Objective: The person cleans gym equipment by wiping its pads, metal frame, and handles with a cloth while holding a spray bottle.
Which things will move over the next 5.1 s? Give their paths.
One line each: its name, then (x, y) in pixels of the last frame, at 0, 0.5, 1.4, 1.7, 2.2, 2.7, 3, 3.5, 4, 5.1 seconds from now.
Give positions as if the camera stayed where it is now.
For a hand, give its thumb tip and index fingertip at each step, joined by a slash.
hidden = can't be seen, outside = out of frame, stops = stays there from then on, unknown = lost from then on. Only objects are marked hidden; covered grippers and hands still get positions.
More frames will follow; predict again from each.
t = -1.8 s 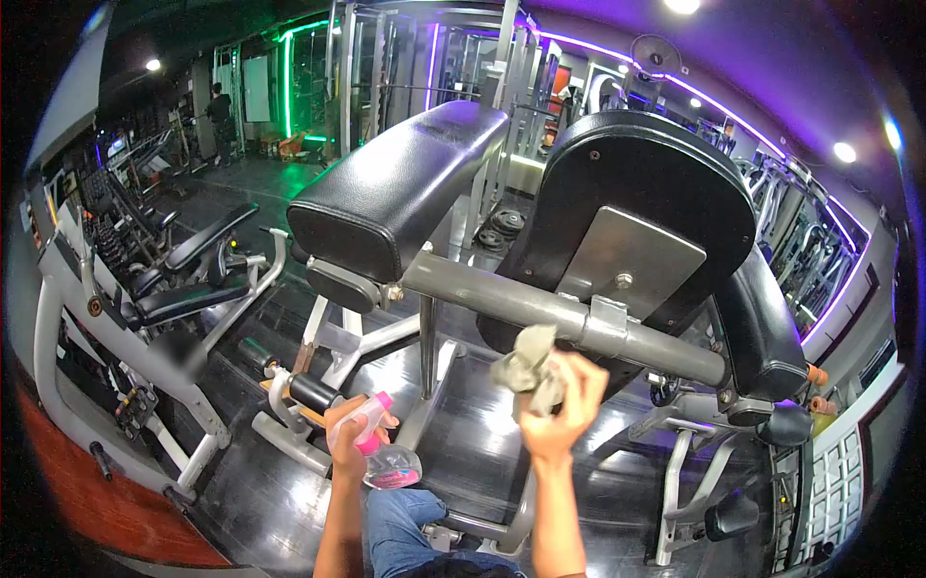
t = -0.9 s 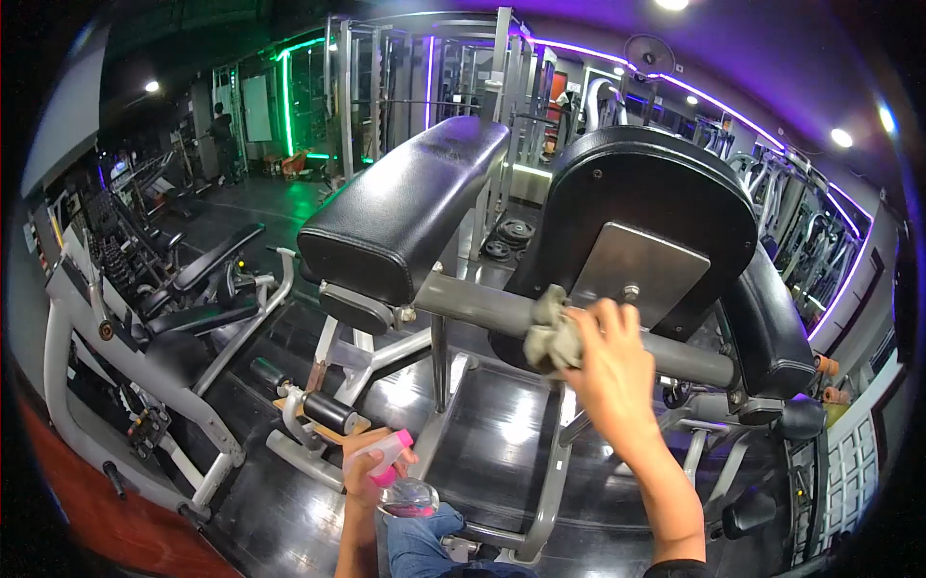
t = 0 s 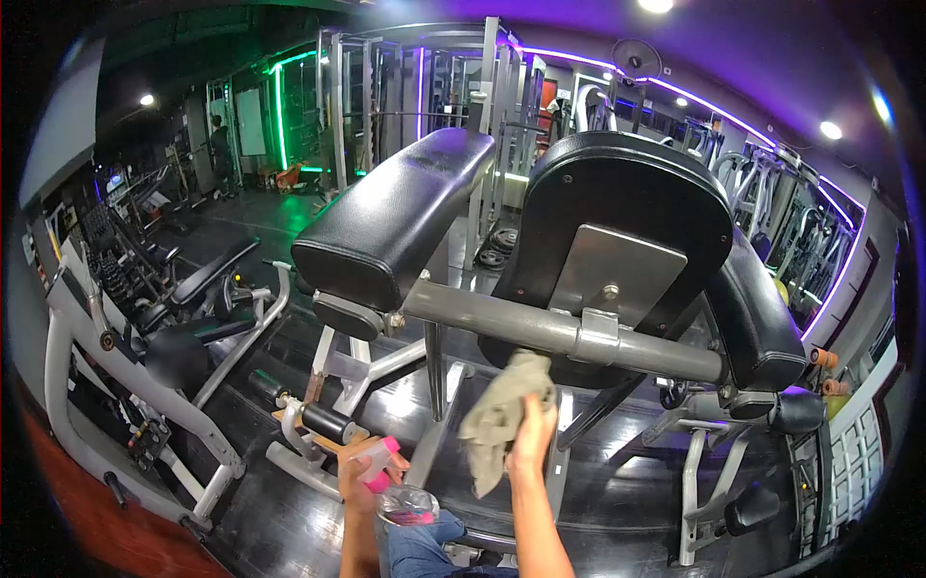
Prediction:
clear spray bottle with pink nozzle: (395, 490) (366, 483) (328, 423) (327, 428) (286, 453) (299, 455) (293, 458) (288, 451) (286, 442) (464, 453)
grey-beige cloth: (502, 413) (455, 355) (422, 376) (354, 352) (330, 344) (357, 291) (368, 324) (313, 306) (273, 281) (617, 454)
left hand: (360, 458)/(396, 446) (326, 456)/(362, 440) (298, 376)/(331, 381) (298, 382)/(329, 381) (248, 414)/(284, 411) (268, 420)/(303, 415) (259, 421)/(296, 412) (253, 417)/(290, 407) (250, 411)/(286, 408) (460, 420)/(479, 430)
right hand: (531, 385)/(529, 372) (483, 353)/(465, 335) (421, 382)/(436, 350) (381, 372)/(353, 334) (368, 356)/(328, 332) (387, 310)/(348, 271) (407, 333)/(363, 310) (339, 314)/(317, 294) (294, 287)/(285, 274) (625, 449)/(629, 433)

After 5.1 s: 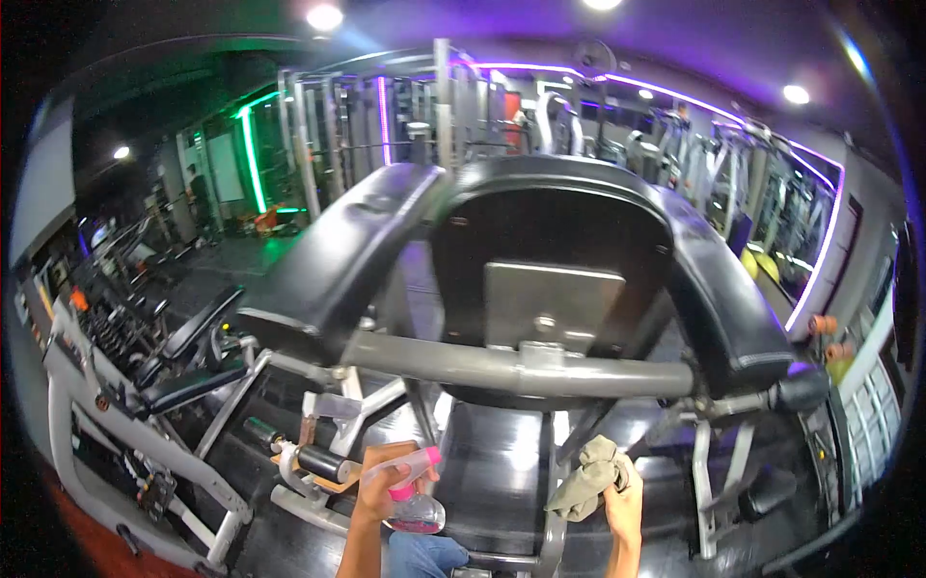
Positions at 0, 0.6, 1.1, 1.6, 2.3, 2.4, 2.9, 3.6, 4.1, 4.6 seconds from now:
clear spray bottle with pink nozzle: (412, 496) (652, 511) (733, 540) (759, 545) (802, 484) (800, 477) (792, 483) (791, 500) (805, 443) (796, 393)
grey-beige cloth: (589, 478) (703, 561) outside outside (806, 546) (805, 532) (800, 465) (766, 451) (766, 412) (761, 352)
left hand: (402, 466)/(429, 472) (671, 490)/(663, 508) (750, 533)/(736, 548) (775, 544)/(760, 557) (813, 477)/(805, 489) (810, 470)/(803, 481) (791, 466)/(785, 476) (793, 488)/(776, 492) (808, 428)/(794, 419) (797, 380)/(785, 368)
right hand: (596, 473)/(600, 456) (731, 555)/(726, 543) outside unknown

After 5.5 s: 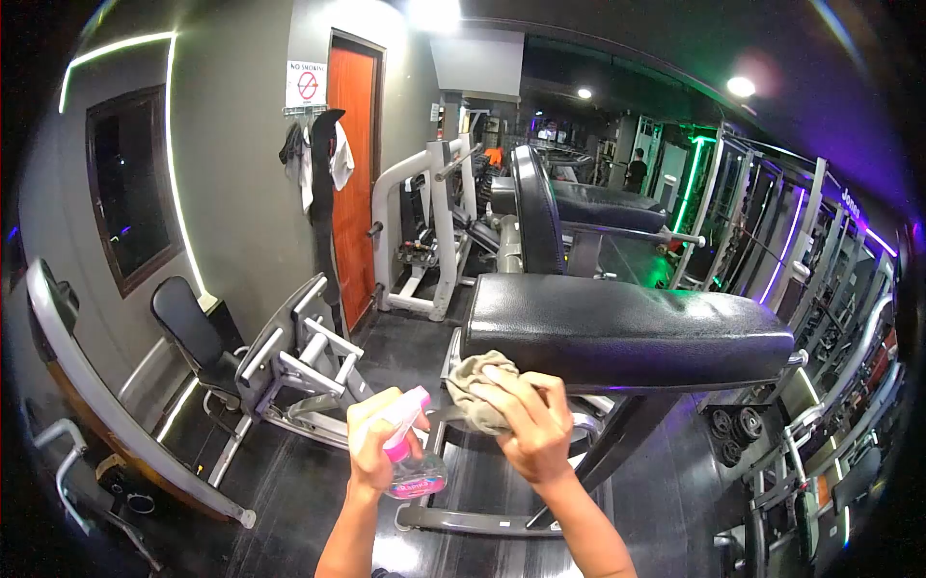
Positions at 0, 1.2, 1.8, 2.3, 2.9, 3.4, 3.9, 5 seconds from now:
clear spray bottle with pink nozzle: (409, 454) (449, 473) (471, 475) (498, 428) (498, 414) (485, 421) (515, 431) (569, 481)
grey-beige cloth: (479, 392) (575, 400) (507, 365) (630, 372) (613, 393) (547, 411) (676, 407) (690, 388)
left hand: (392, 421)/(420, 415) (421, 434)/(463, 431) (448, 434)/(482, 434) (494, 383)/(520, 393) (493, 377)/(518, 392) (479, 375)/(511, 395) (528, 385)/(540, 398) (550, 447)/(561, 445)
right hand: (500, 411)/(482, 385) (588, 413)/(584, 391) (518, 384)/(515, 352) (624, 382)/(642, 349) (598, 403)/(622, 380) (536, 418)/(547, 397) (664, 404)/(686, 395) (677, 402)/(698, 373)

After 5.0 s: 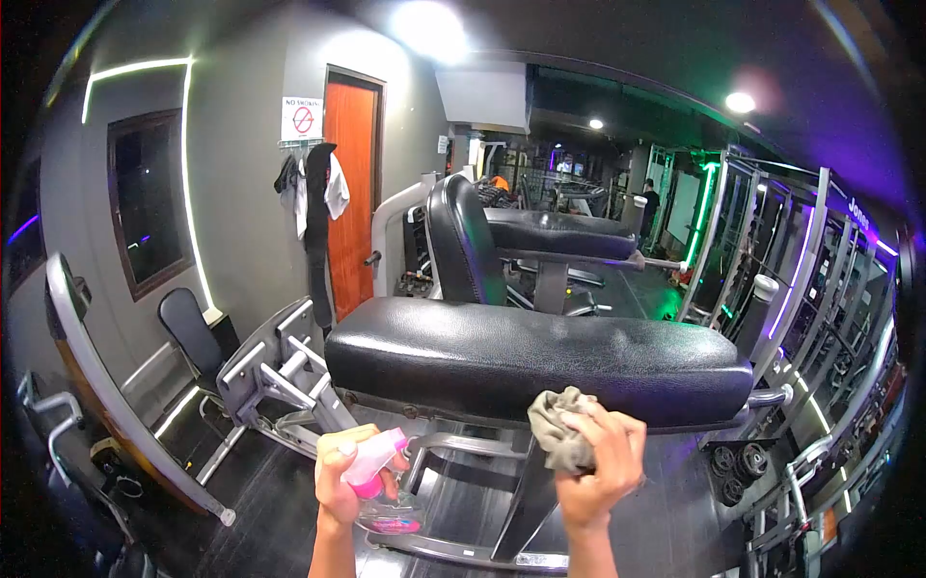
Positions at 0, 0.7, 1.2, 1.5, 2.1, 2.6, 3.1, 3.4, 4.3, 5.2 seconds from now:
clear spray bottle with pink nozzle: (380, 493) (450, 456) (457, 438) (462, 438) (491, 455) (523, 470) (487, 492) (459, 504) (525, 487) (577, 465)
grey-beige cloth: (561, 429) (559, 437) (518, 382) (638, 415) (574, 446) (647, 419) (627, 433) (618, 427) (615, 406) (686, 424)
left hand: (345, 448)/(394, 460) (420, 408)/(461, 414) (436, 394)/(469, 412) (446, 396)/(473, 411) (485, 402)/(505, 419) (519, 427)/(540, 438) (460, 447)/(501, 456) (434, 460)/(475, 474) (511, 444)/(544, 457) (567, 423)/(589, 438)
right hand: (550, 443)/(567, 412) (572, 449)/(564, 426) (525, 409)/(520, 360) (634, 434)/(646, 395) (591, 461)/(579, 434) (632, 430)/(655, 397) (614, 448)/(637, 418) (601, 431)/(624, 412) (611, 425)/(623, 386) (676, 435)/(695, 406)

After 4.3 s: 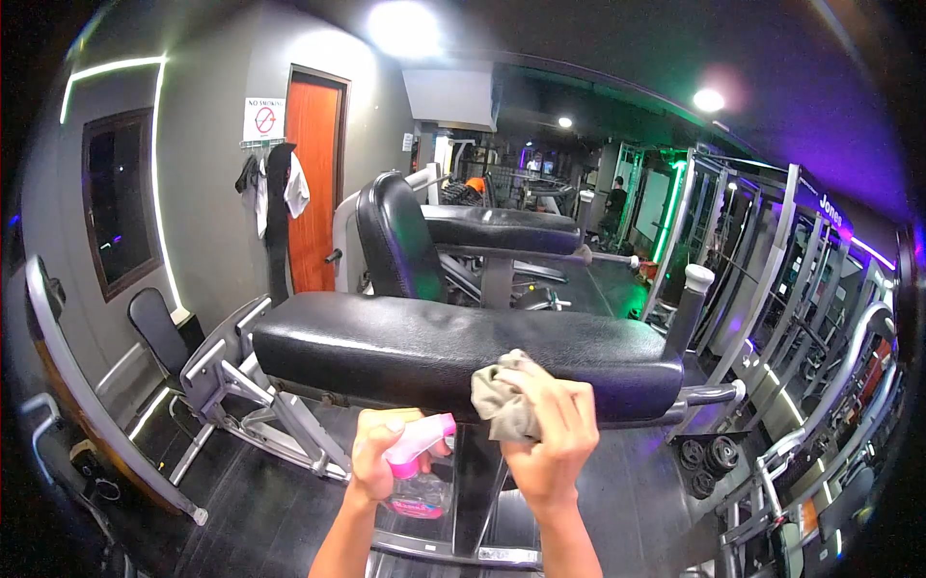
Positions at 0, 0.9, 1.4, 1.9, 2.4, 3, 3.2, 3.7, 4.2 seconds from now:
clear spray bottle with pink nozzle: (415, 473) (470, 455) (470, 457) (474, 456) (520, 467) (575, 466) (568, 470) (520, 513) (331, 555)
grey-beige cloth: (506, 397) (598, 420) (548, 434) (611, 401) (686, 388) (654, 415) (675, 386) (566, 484) (423, 500)
left hand: (395, 428)/(439, 445) (454, 411)/(488, 430) (456, 410)/(488, 429) (456, 407)/(490, 427) (503, 418)/(529, 435) (566, 429)/(575, 441) (552, 426)/(565, 439) (483, 483)/(510, 483) (278, 539)/(315, 521)
right hand: (507, 417)/(511, 377) (586, 431)/(607, 402) (537, 445)/(548, 421) (599, 412)/(620, 378) (667, 401)/(694, 362) (648, 425)/(661, 397) (663, 395)/(685, 366) (558, 489)/(569, 466) (406, 488)/(405, 465)

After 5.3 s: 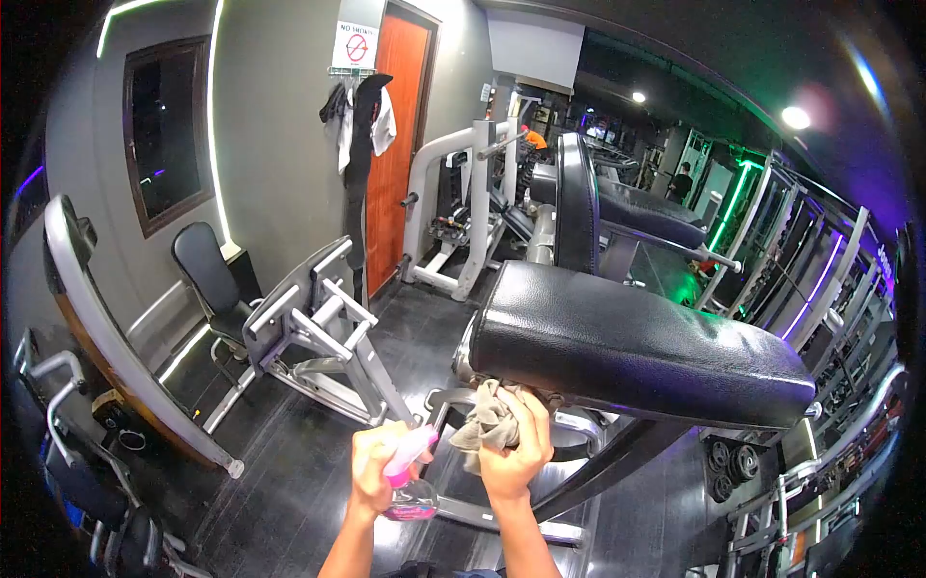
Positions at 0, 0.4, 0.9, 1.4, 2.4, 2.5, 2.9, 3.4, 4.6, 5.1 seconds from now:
clear spray bottle with pink nozzle: (408, 480) (417, 480) (389, 484) (378, 488) (426, 505) (426, 507) (414, 511) (439, 506) (485, 518) (552, 514)
grey-beige cloth: (489, 420) (502, 426) (483, 427) (440, 390) (510, 429) (531, 435) (556, 448) (550, 434) (605, 445) (679, 448)
left hand: (391, 443)/(425, 450) (396, 440)/(433, 452) (366, 443)/(404, 455) (347, 447)/(388, 459) (402, 471)/(439, 477) (399, 472)/(438, 478) (388, 476)/(428, 484) (419, 470)/(452, 480) (470, 482)/(498, 492) (537, 483)/(554, 486)
right hand: (492, 425)/(503, 394) (501, 435)/(506, 415) (481, 419)/(504, 405) (441, 415)/(445, 367) (522, 442)/(516, 392) (541, 446)/(534, 396) (562, 443)/(570, 407) (561, 436)/(554, 421) (591, 445)/(610, 422) (657, 455)/(682, 433)

